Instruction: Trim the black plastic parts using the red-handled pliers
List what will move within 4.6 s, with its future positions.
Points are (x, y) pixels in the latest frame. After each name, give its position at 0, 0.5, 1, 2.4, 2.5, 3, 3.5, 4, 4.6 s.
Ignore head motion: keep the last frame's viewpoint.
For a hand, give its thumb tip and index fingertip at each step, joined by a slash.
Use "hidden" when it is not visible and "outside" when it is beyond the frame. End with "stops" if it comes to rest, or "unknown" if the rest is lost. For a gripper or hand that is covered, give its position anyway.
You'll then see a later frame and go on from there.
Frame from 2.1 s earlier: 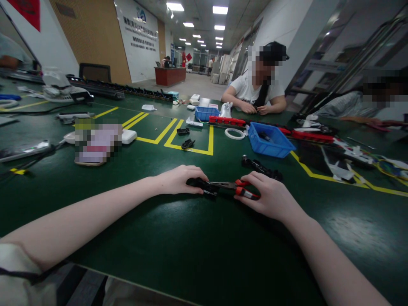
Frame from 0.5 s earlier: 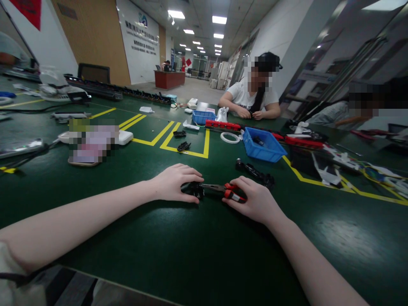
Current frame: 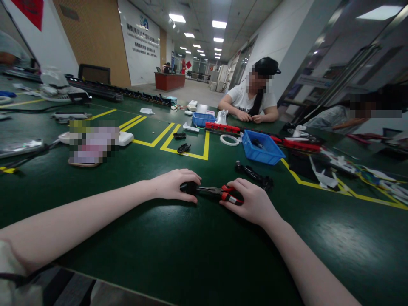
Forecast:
right hand: (222, 201)/(226, 189) (221, 202)/(225, 190) (224, 202)/(227, 190) (224, 200)/(228, 188) (224, 200)/(226, 187) (222, 199)/(225, 186) (223, 199)/(225, 185) (223, 197)/(225, 185) (225, 194)/(228, 181)

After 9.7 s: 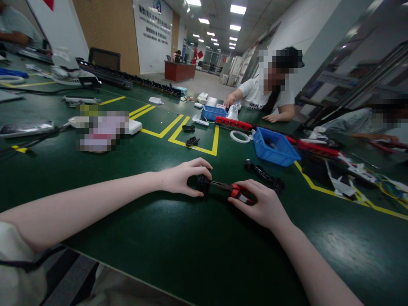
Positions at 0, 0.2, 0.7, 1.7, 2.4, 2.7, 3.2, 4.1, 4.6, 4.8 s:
black plastic part: (201, 183) (200, 183) (200, 184) (203, 187) (200, 187) (202, 190) (201, 191) (201, 192) stops
left hand: (202, 195)/(211, 181) (202, 195)/(211, 181) (204, 197)/(211, 182) (207, 201)/(214, 185) (206, 203)/(214, 186) (204, 204)/(215, 188) (203, 203)/(215, 190) (205, 207)/(214, 189) (203, 214)/(212, 192) (203, 213)/(212, 193)
right hand: (231, 198)/(233, 187) (230, 198)/(232, 186) (232, 199)/(232, 186) (241, 195)/(237, 187) (239, 196)/(237, 191) (237, 198)/(236, 194) (237, 199)/(237, 198) (237, 200)/(236, 198) (238, 200)/(234, 196) (238, 199)/(233, 193)

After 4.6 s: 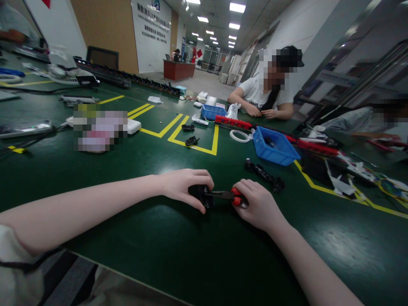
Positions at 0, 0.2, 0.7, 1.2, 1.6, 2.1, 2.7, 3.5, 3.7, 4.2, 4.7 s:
red-handled needle-nose pliers: (232, 196) (232, 196) (232, 193) (232, 193) (231, 194) (231, 196) (232, 195) (231, 191) (231, 190) (231, 191) (242, 182)
left hand: (203, 214)/(212, 192) (203, 213)/(212, 193) (206, 207)/(211, 190) (205, 207)/(213, 189) (203, 206)/(214, 190) (201, 204)/(214, 195) (203, 205)/(213, 191) (208, 202)/(212, 186) (208, 200)/(211, 186) (208, 199)/(212, 186) (206, 202)/(212, 183)
right hand: (238, 200)/(234, 195) (238, 198)/(234, 193) (238, 196)/(233, 188) (237, 196)/(233, 189) (236, 198)/(232, 192) (236, 201)/(231, 196) (236, 201)/(231, 197) (239, 195)/(232, 184) (239, 194)/(232, 183) (237, 193)/(232, 183) (235, 189)/(241, 178)

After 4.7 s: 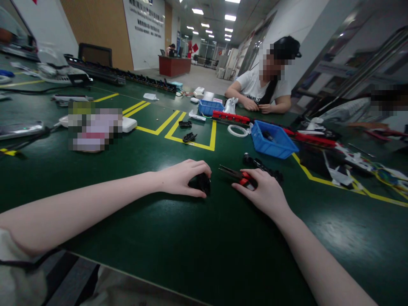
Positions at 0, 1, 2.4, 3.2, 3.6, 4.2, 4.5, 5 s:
black plastic part: (201, 183) (197, 178) (199, 185) (191, 179) stops
left hand: (205, 197)/(210, 178) (198, 184)/(200, 175) (196, 175)/(194, 178) (192, 184)/(201, 172) (191, 187)/(199, 178) stops
right hand: (234, 183)/(240, 172) (217, 174)/(216, 177) (201, 174)/(200, 177) (202, 178)/(201, 179) stops

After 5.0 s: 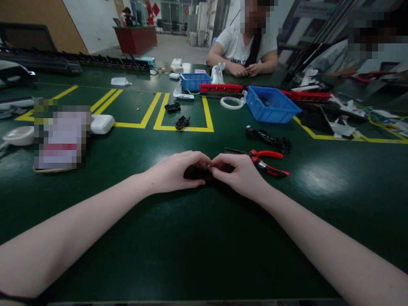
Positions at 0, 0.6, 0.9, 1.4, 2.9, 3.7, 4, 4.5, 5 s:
red-handled needle-nose pliers: (253, 156) (253, 156) (253, 156) (253, 156) (242, 169) (239, 176) (240, 176) stops
black plastic part: (199, 173) (199, 174) (198, 174) (199, 174) (203, 174) (203, 176) (202, 176) (208, 182) (208, 182)
left hand: (203, 183)/(210, 166) (203, 182)/(210, 170) (202, 182)/(211, 170) (202, 181)/(209, 171) (201, 181)/(216, 154) (201, 182)/(219, 154) (205, 182)/(218, 163) (204, 174)/(206, 173) (203, 173)/(205, 175)
right hand: (210, 169)/(209, 172) (210, 170)/(208, 172) (210, 170)/(208, 172) (215, 169)/(215, 165) (246, 178)/(249, 163) (243, 186)/(243, 170) (244, 187)/(244, 171) (245, 190)/(245, 175) (244, 188)/(245, 174)

